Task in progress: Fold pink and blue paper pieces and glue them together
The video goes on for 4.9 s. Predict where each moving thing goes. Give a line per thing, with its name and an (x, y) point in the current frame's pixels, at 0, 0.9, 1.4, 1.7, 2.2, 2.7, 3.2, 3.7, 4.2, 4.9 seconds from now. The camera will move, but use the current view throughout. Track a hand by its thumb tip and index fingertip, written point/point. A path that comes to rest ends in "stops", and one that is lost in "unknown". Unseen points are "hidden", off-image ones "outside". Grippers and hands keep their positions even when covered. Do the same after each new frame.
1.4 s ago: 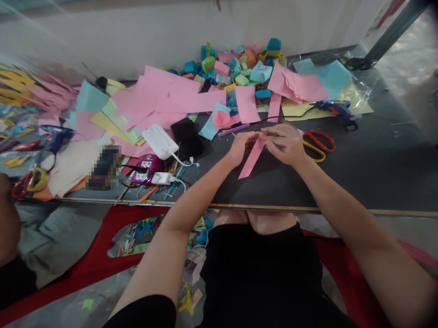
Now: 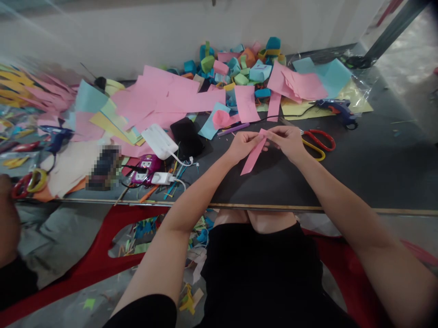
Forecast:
folded pink paper strip: (255, 151) (256, 156) (256, 155) (260, 158) (258, 158) (259, 158) (259, 159) (255, 146) (249, 132) (251, 130)
left hand: (267, 134)/(269, 139) (273, 141)/(270, 145) (270, 136)/(270, 143) (271, 141)/(268, 148) (273, 144)/(269, 150) (273, 143)/(269, 149) (274, 145)/(270, 150) (259, 128)/(259, 135) (242, 117)/(247, 119) (255, 121)/(256, 131)
right hand: (261, 132)/(265, 137) (260, 136)/(264, 139) (261, 135)/(264, 138) (260, 135)/(264, 139) (259, 138)/(265, 141) (261, 138)/(264, 141) (261, 138)/(266, 142) (255, 140)/(260, 139) (251, 147)/(249, 149) (253, 146)/(257, 143)

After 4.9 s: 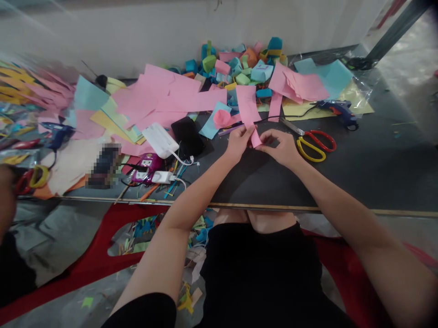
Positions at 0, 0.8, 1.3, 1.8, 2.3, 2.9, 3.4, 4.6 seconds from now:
folded pink paper strip: (252, 130) (262, 138) (260, 145) (262, 141) (264, 141) hidden hidden hidden
left hand: (256, 121)/(257, 131) (264, 132)/(265, 133) (268, 134)/(264, 144) (265, 138)/(261, 147) (265, 141)/(265, 143) (262, 138)/(266, 135) (265, 141)/(268, 140) (263, 139)/(268, 139)
right hand: (254, 146)/(258, 143) (263, 132)/(266, 136) (262, 130)/(268, 138) (267, 135)/(271, 136) (272, 135)/(271, 136) (269, 140)/(271, 140) stops

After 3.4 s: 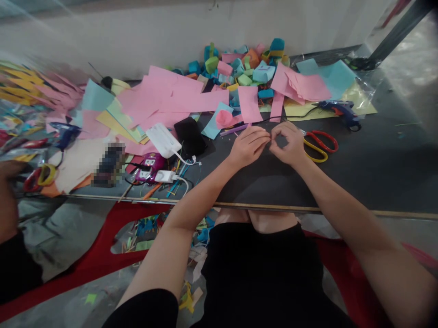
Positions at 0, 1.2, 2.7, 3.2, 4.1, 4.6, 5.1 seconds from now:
left hand: (266, 141)/(270, 140) (265, 139)/(270, 140) (262, 135)/(264, 132) (265, 141)/(261, 129) (265, 134)/(260, 139) (263, 130)/(264, 138) (260, 128)/(257, 141)
right hand: (271, 142)/(274, 142) (270, 140)/(274, 141) (271, 129)/(275, 118) (289, 113)/(274, 124) (284, 118)/(274, 125) (273, 125)/(270, 126) (272, 126)/(271, 134)

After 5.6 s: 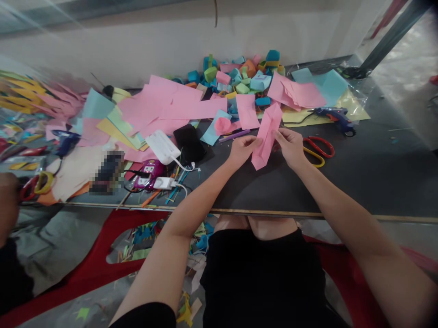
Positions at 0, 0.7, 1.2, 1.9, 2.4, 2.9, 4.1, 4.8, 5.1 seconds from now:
folded pink paper strip: (266, 137) (264, 141) (264, 141) (264, 142) (263, 143) (263, 145) (264, 140) (260, 143) (259, 148)
left hand: (265, 137)/(260, 145) (262, 136)/(257, 145) (262, 136)/(258, 146) (256, 136)/(260, 129) (263, 140)/(258, 131) (262, 141)/(259, 133) (254, 136)/(257, 132) (255, 142)/(254, 134) (254, 146)/(250, 131)
right hand: (272, 130)/(270, 139) (268, 135)/(266, 139) (268, 135)/(267, 140) (267, 135)/(265, 140) (266, 135)/(265, 141) (266, 136)/(265, 141) (265, 136)/(265, 139) (265, 140)/(266, 124) (265, 147)/(253, 146)

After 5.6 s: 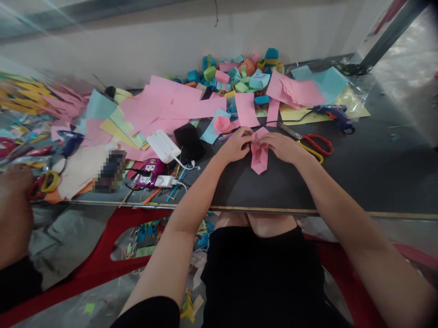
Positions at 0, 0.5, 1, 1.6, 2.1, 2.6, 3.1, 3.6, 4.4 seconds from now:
folded pink paper strip: (259, 150) (262, 153) (264, 156) (262, 140) (266, 141) (263, 143) (264, 150) (265, 146) (258, 134)
left hand: (247, 145)/(255, 146) (249, 153)/(255, 153) (256, 160)/(258, 157) (256, 151)/(257, 154) (258, 149)/(255, 154) (255, 160)/(255, 161) (254, 166)/(258, 159) (255, 162)/(256, 160) (254, 145)/(254, 147)
right hand: (268, 145)/(256, 147) (275, 150)/(266, 155) (269, 160)/(265, 161) (265, 149)/(263, 154) (267, 151)/(265, 156) (271, 157)/(268, 157) (273, 164)/(269, 160) (270, 159)/(264, 151) (267, 153)/(262, 141)

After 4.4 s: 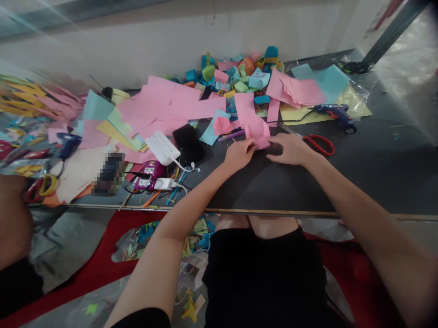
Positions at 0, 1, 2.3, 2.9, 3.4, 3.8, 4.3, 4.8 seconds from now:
right hand: (267, 154)/(262, 141) (264, 148)/(263, 134) (261, 146)/(260, 148) stops

